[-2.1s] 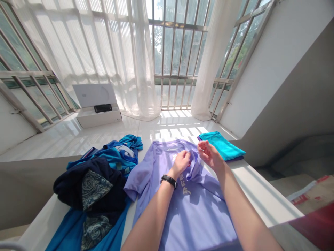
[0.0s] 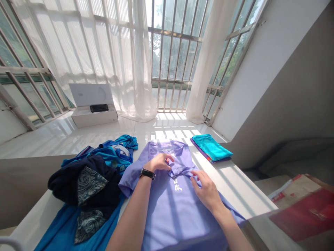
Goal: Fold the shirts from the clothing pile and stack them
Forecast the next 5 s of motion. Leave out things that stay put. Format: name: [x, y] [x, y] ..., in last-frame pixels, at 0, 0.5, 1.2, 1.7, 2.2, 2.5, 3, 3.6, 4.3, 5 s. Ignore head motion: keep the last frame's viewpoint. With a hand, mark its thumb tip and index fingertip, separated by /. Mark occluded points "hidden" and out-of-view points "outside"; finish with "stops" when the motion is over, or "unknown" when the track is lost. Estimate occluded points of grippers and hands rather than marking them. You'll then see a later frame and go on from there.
lavender T-shirt: [175, 198] [175, 197] [175, 198] [174, 198] [174, 199] [175, 199] [175, 198] [174, 199] [175, 206] [176, 201]
left hand: [168, 168]/[174, 163] [170, 168]/[172, 167] [167, 153]/[167, 154] [168, 156]/[169, 150] [164, 154]/[170, 151] [166, 152]/[170, 149] [166, 157]/[169, 152] [167, 154]/[170, 152] [171, 154]/[170, 153] [168, 155]/[172, 152]
right hand: [192, 177]/[189, 173] [173, 172]/[174, 168] [171, 177]/[171, 173] [177, 171]/[173, 168] [174, 174]/[171, 170] [172, 176]/[169, 173] [173, 176]/[169, 172] [173, 175]/[170, 171] outside [232, 228]/[231, 224]

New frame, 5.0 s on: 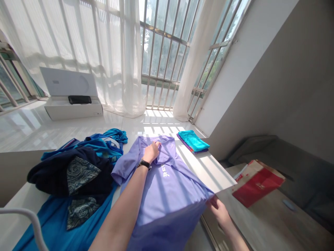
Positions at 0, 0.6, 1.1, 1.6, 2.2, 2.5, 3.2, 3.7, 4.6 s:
left hand: [158, 148]/[161, 146] [180, 165]/[184, 165] [173, 157]/[177, 158] [164, 151]/[167, 149] [157, 147]/[155, 145] [157, 147]/[156, 145] [161, 150]/[159, 147] [159, 147]/[161, 146] [159, 156]/[160, 154]
right hand: [208, 201]/[207, 200] [226, 204]/[229, 204] unknown

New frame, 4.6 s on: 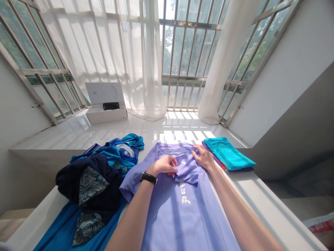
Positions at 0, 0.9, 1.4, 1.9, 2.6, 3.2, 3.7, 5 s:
left hand: [176, 169]/[177, 167] [182, 154]/[181, 162] [173, 147]/[174, 147] [177, 158]/[178, 159] [177, 159]/[176, 157] [172, 158]/[175, 151] [176, 153]/[177, 156] [174, 163]/[178, 153]

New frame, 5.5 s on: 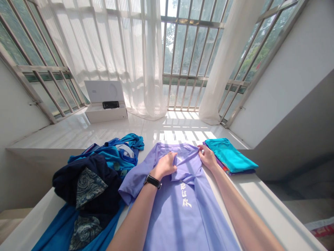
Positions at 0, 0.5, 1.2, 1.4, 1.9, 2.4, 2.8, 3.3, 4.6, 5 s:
lavender T-shirt: [180, 206] [180, 206] [180, 206] [180, 207] [174, 221] [172, 228] [175, 217] [179, 215] [179, 208] [179, 196]
left hand: [173, 167]/[178, 154] [172, 158]/[173, 146] [182, 164]/[182, 161] [183, 165]/[183, 159] [169, 148]/[170, 144] [165, 172]/[167, 163] [173, 167]/[170, 157] [175, 161]/[172, 153] [137, 159]/[141, 158] [143, 137]/[140, 144]
right hand: [200, 151]/[197, 147] [199, 149]/[198, 145] [201, 149]/[199, 149] [199, 155]/[197, 154] [182, 223]/[181, 197] [166, 210]/[170, 187] [174, 197]/[182, 177] [182, 185]/[187, 172] [161, 157]/[158, 162] [161, 155]/[157, 155]

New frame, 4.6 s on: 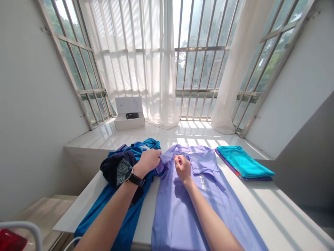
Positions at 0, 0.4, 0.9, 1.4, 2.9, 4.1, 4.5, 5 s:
lavender T-shirt: [192, 199] [192, 188] [191, 189] [192, 195] [192, 195] [193, 197] [192, 196] [192, 187]
left hand: [157, 156]/[160, 156] [161, 139]/[159, 145] [179, 143]/[181, 145] [173, 153]/[174, 152] [169, 147]/[171, 146] [184, 162]/[184, 157] [185, 166]/[183, 156] [180, 159]/[181, 155]
right hand: [176, 156]/[174, 161] [177, 154]/[172, 155] [189, 148]/[175, 151] [188, 157]/[187, 152] [190, 160]/[187, 152] [209, 165]/[208, 166] [211, 158]/[210, 159] [206, 153]/[205, 153]

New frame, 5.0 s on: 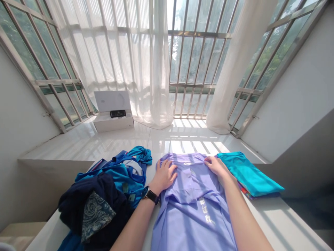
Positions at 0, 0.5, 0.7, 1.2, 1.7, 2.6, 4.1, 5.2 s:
lavender T-shirt: [192, 211] [194, 212] [194, 212] [194, 212] [193, 212] [197, 228] stops
left hand: [176, 172]/[177, 167] [173, 171]/[173, 162] [173, 171]/[173, 162] [173, 171]/[172, 162] [173, 171]/[172, 161] [173, 169]/[172, 161] outside outside
right hand: [206, 162]/[204, 161] [213, 158]/[210, 159] [217, 158]/[213, 159] [187, 162]/[187, 164] [186, 161]/[185, 163] outside outside outside

